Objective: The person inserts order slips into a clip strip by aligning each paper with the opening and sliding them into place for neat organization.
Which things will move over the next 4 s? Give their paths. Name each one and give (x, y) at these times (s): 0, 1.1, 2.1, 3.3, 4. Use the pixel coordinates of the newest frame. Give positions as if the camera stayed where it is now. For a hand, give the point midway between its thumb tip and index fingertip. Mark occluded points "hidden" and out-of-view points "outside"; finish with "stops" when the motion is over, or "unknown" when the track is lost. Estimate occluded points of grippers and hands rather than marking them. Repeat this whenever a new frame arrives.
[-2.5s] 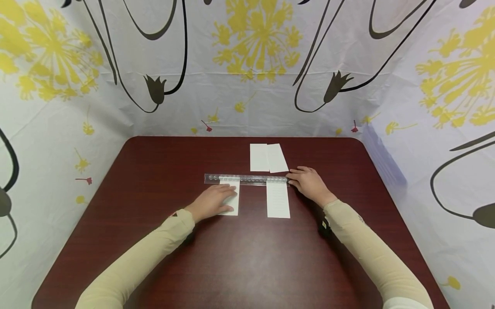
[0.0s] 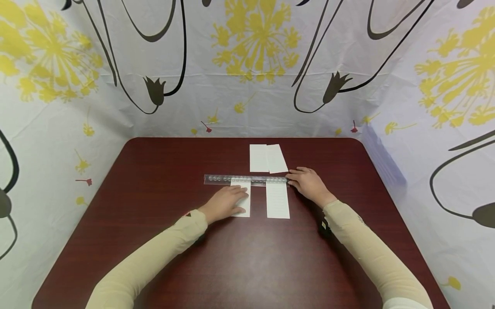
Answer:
white lined paper slip: (241, 197) (244, 197) (249, 197) (253, 197) (255, 197)
left hand: (251, 203) (255, 203) (260, 203) (264, 203) (267, 203)

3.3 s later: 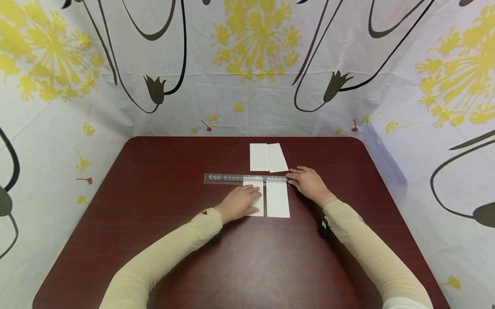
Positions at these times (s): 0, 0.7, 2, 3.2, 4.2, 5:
left hand: (265, 202) (267, 202) (268, 203) (267, 175) (260, 155) (258, 155)

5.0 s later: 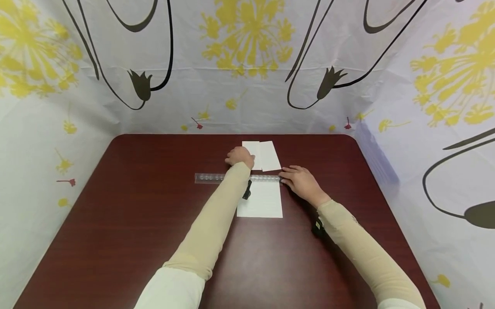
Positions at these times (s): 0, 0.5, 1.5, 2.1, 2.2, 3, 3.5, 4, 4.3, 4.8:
white lined paper slip: (251, 155) (251, 155) (252, 154) (251, 154) (252, 154) (253, 146) (250, 145) (236, 143) (230, 144) (219, 147)
left hand: (251, 154) (248, 154) (248, 155) (248, 155) (248, 155) (248, 146) (244, 145) (230, 146) (224, 147) (213, 149)

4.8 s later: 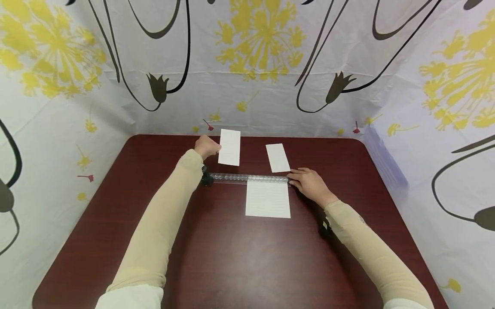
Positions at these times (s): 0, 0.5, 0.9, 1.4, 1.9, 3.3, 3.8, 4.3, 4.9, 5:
white lined paper slip: (230, 148) (215, 150) (208, 155) (195, 159) (193, 167) (191, 193) stops
left hand: (224, 150) (209, 151) (202, 157) (191, 162) (188, 169) (185, 194) stops

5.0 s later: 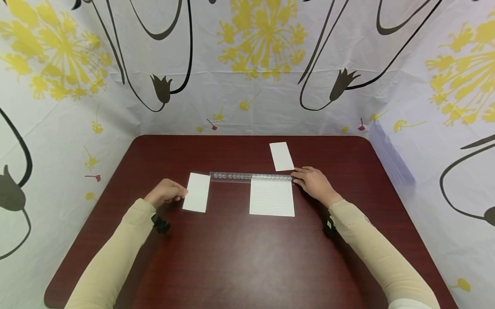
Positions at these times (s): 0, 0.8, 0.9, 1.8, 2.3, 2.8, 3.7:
white lined paper slip: (196, 192) (202, 193) (202, 193) (206, 192) stops
left hand: (191, 194) (196, 194) (196, 194) (201, 193) (200, 193) (200, 194) (217, 200)

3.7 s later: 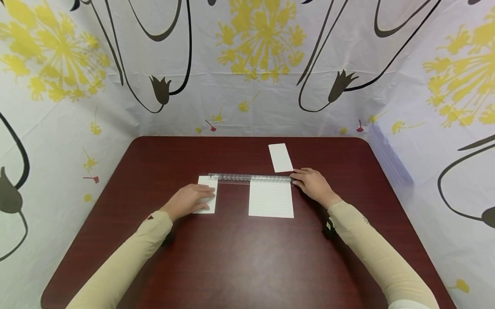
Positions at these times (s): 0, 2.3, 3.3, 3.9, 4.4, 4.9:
white lined paper slip: (206, 195) (216, 194) (218, 195) (218, 195) stops
left hand: (216, 202) (225, 203) (227, 204) stops

